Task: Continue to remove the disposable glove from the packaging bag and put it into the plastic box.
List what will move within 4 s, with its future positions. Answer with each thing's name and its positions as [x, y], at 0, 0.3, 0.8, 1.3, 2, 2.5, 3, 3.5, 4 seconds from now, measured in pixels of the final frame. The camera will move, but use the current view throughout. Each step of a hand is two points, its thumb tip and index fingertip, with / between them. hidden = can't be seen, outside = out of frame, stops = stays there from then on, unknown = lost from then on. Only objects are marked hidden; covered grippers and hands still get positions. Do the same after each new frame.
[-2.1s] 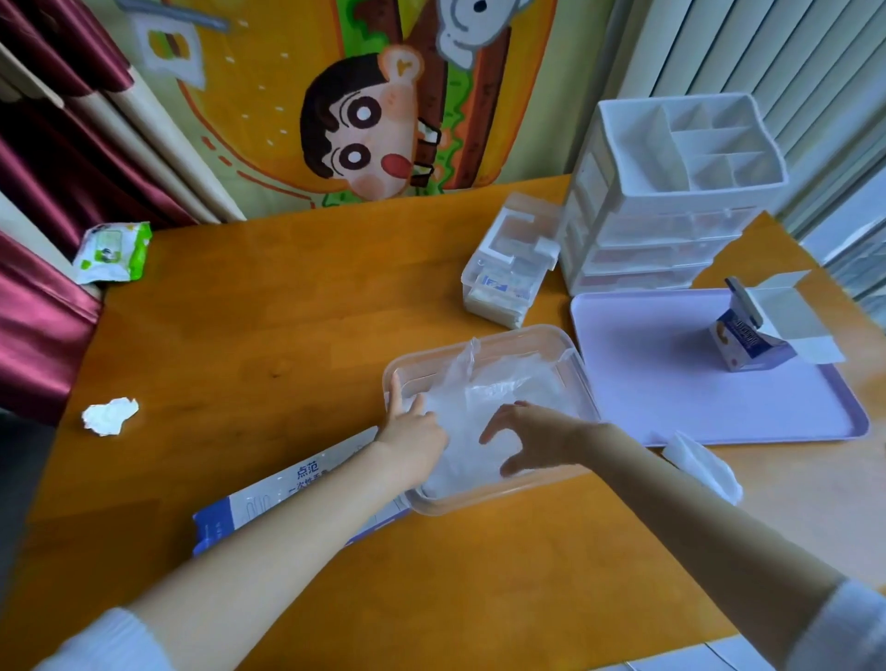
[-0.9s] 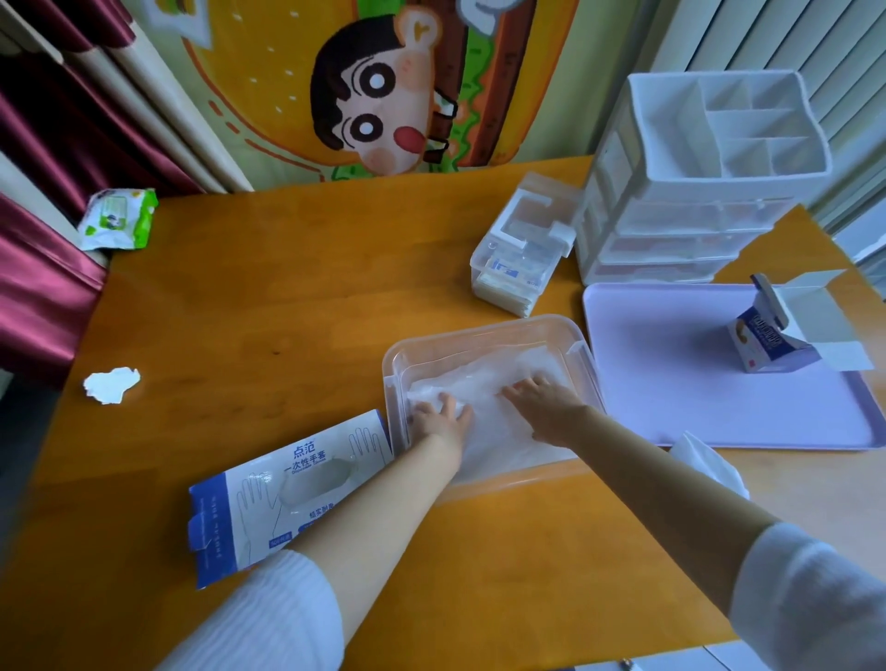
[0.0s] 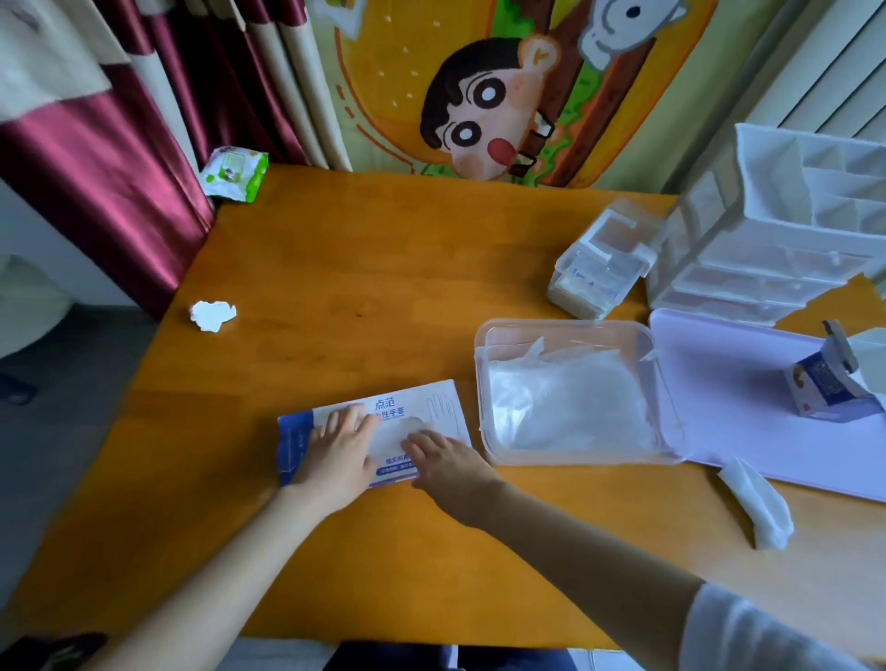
blue and white glove package: [374, 436] [390, 451] stops
clear disposable glove: hidden hidden hidden hidden [435, 389] [457, 386] [490, 383] [551, 402] [594, 361]
left hand: [383, 446]/[383, 406] [395, 471]/[397, 413] [395, 472]/[396, 409] [398, 471]/[395, 410] [400, 476]/[392, 408] [478, 362]/[483, 364] [474, 359]/[481, 360] [545, 357]/[544, 330] [555, 292]/[548, 289]
right hand: [410, 470]/[401, 429] [440, 448]/[414, 417] [427, 438]/[413, 441] [412, 446]/[413, 436] [489, 325]/[487, 329] [480, 354]/[478, 333] [524, 347]/[507, 361] [534, 355]/[548, 359] [602, 329]/[628, 325]

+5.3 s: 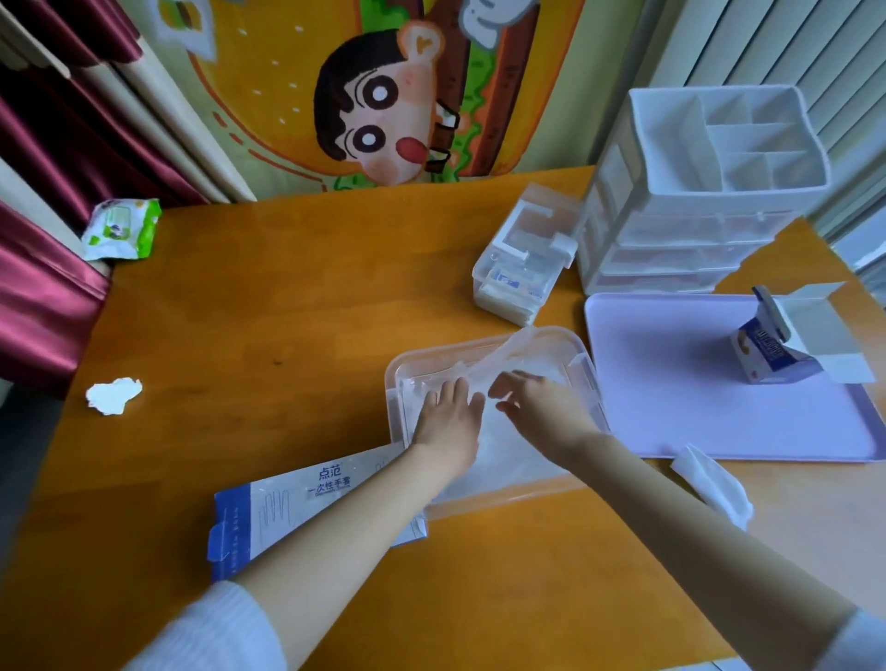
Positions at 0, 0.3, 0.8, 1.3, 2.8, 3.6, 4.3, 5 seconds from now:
clear disposable glove: hidden hidden hidden hidden [332, 499] [351, 485] [353, 465] [392, 475]
left hand: [469, 425]/[470, 393] [456, 462]/[461, 407] [445, 474]/[467, 404] [407, 403]/[419, 389] [333, 547]/[328, 468] [362, 452]/[354, 402] [327, 428]/[332, 428] [424, 451]/[440, 405]
right hand: [498, 394]/[490, 386] [507, 430]/[489, 378] [519, 443]/[495, 378] [457, 428]/[434, 408] [370, 470]/[346, 462] [394, 367]/[390, 372] [377, 411]/[381, 431] [409, 469]/[416, 457]

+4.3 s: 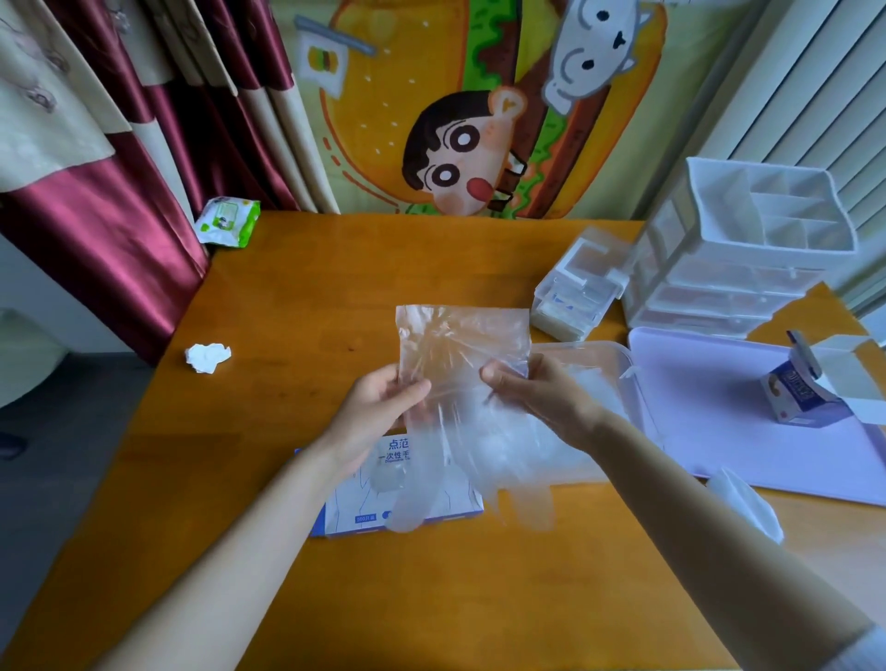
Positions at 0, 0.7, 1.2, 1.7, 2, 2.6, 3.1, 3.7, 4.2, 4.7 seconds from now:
clear disposable glove: [464, 408] [505, 412] [604, 316] [566, 389] [551, 407] [548, 412] [543, 419] [547, 420] [561, 413] [561, 413]
left hand: [431, 385]/[433, 387] [520, 407]/[533, 374] [523, 298]/[522, 297] [490, 397]/[509, 408] [487, 420]/[498, 416] [513, 444]/[519, 411] [508, 464]/[517, 409] [502, 446]/[515, 407] [427, 391]/[434, 376] [398, 516]/[393, 443]
right hand: [479, 373]/[483, 388] [509, 417]/[526, 401] [631, 297]/[632, 294] [594, 412]/[571, 420] [582, 432]/[553, 431] [552, 420]/[581, 441] [555, 448]/[543, 399] [575, 425]/[558, 402] [467, 467]/[437, 445] [412, 472]/[406, 463]

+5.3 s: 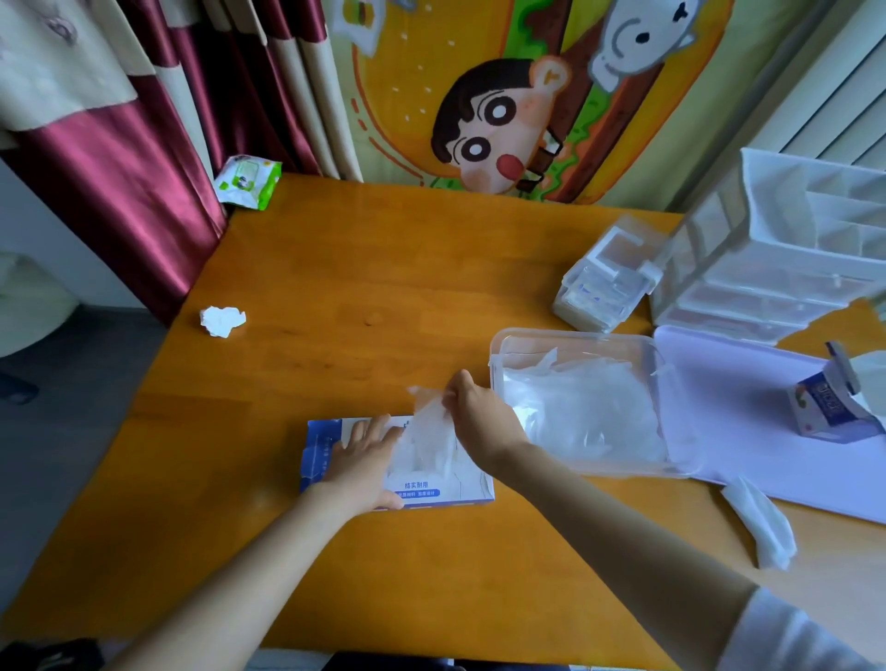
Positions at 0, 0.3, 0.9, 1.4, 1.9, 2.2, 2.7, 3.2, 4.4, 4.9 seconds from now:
clear disposable glove: [429, 433] [467, 393] [506, 415] [535, 389] [562, 402] [577, 414] [599, 405] [614, 412] [655, 302] [570, 401]
left hand: [409, 493]/[403, 418] [401, 486]/[403, 423] [506, 391]/[477, 336] [523, 359]/[519, 348] [517, 333]/[525, 335] [563, 351]/[551, 353] [525, 363]/[530, 356] [613, 392]/[585, 366] [579, 316]/[640, 264] [504, 431]/[534, 412]
right hand: [456, 392]/[453, 394] [514, 356]/[490, 353] [530, 377]/[510, 362] [528, 368]/[552, 334] [586, 370]/[577, 392] [586, 372]/[586, 372] [634, 360]/[635, 380] [629, 361]/[629, 377] [717, 348]/[694, 335] [607, 436]/[562, 419]

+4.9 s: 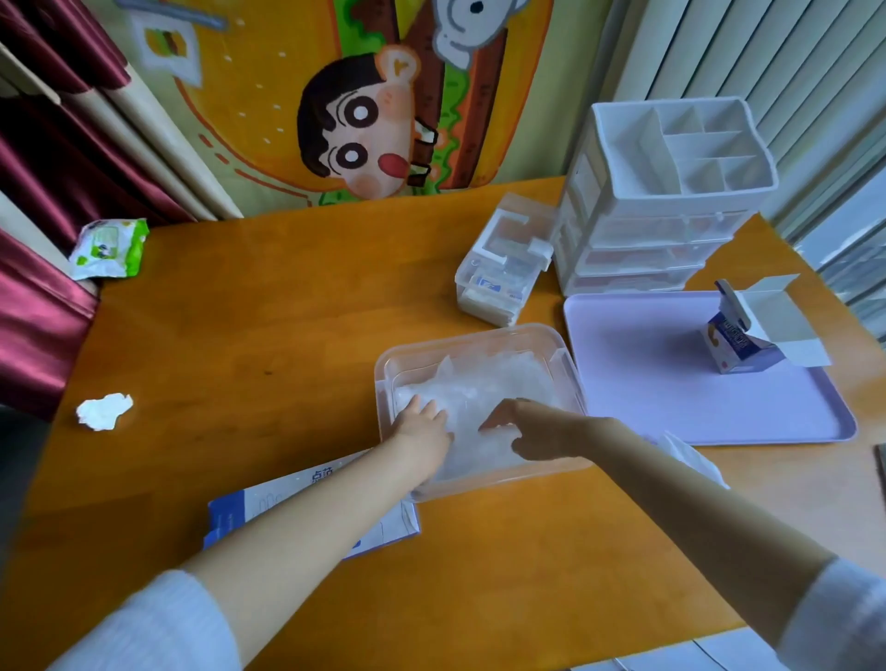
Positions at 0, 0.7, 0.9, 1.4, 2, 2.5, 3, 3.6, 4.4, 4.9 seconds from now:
clear disposable glove: hidden hidden hidden hidden hidden hidden [318, 507] [339, 434] [381, 433] [419, 415]
left hand: [418, 456]/[451, 424] [431, 458]/[457, 409] [436, 464]/[460, 406] [408, 384]/[418, 371] [325, 555]/[310, 476] [327, 555]/[316, 474] [328, 551]/[317, 472] [321, 551]/[316, 475] [372, 410]/[372, 413] [359, 390]/[346, 372]
right hand: [521, 434]/[478, 426] [507, 449]/[482, 387] [509, 447]/[483, 385] [457, 413]/[439, 393] [357, 519]/[331, 494] [352, 500]/[339, 499] [328, 494]/[339, 465] [378, 368]/[393, 379] [431, 395]/[439, 379] [467, 377]/[485, 382]

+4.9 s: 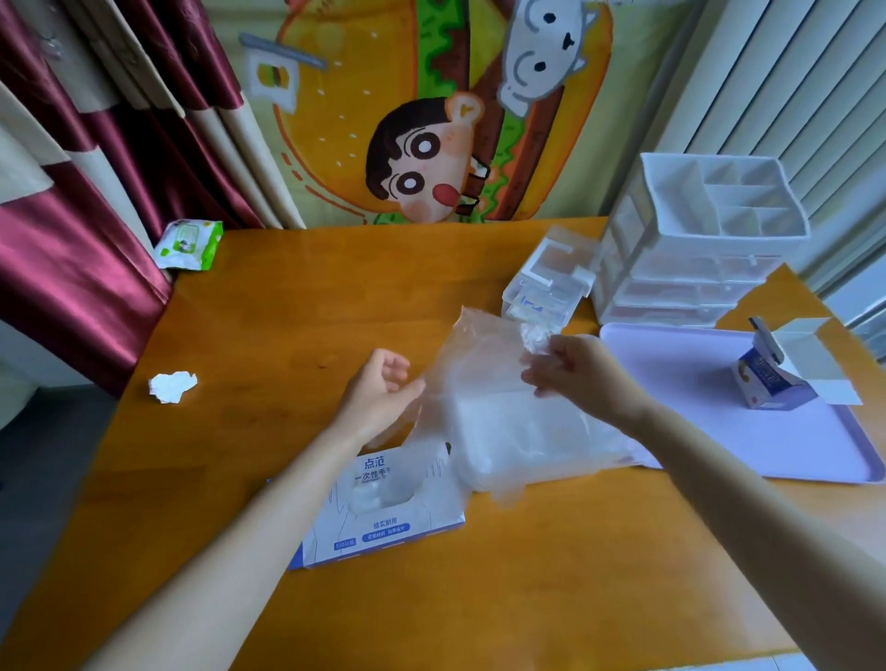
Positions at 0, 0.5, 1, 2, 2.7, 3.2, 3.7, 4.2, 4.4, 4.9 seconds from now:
clear disposable glove: [491, 394] [521, 405] [567, 297] [544, 403] [525, 418] [534, 415] stops
left hand: [425, 377]/[412, 363] [510, 339]/[512, 339] [521, 315]/[516, 313] [499, 407]/[522, 387] [478, 459]/[504, 405] [501, 395]/[503, 369] [358, 495]/[360, 463] [374, 532]/[369, 463] stops
right hand: [526, 373]/[548, 374] [522, 397]/[521, 370] [625, 311]/[613, 305] [552, 386]/[538, 374] [548, 449]/[527, 384] [525, 382]/[510, 374] [411, 507]/[378, 484] [399, 487]/[384, 482] [407, 487]/[388, 481] [434, 385]/[438, 391]

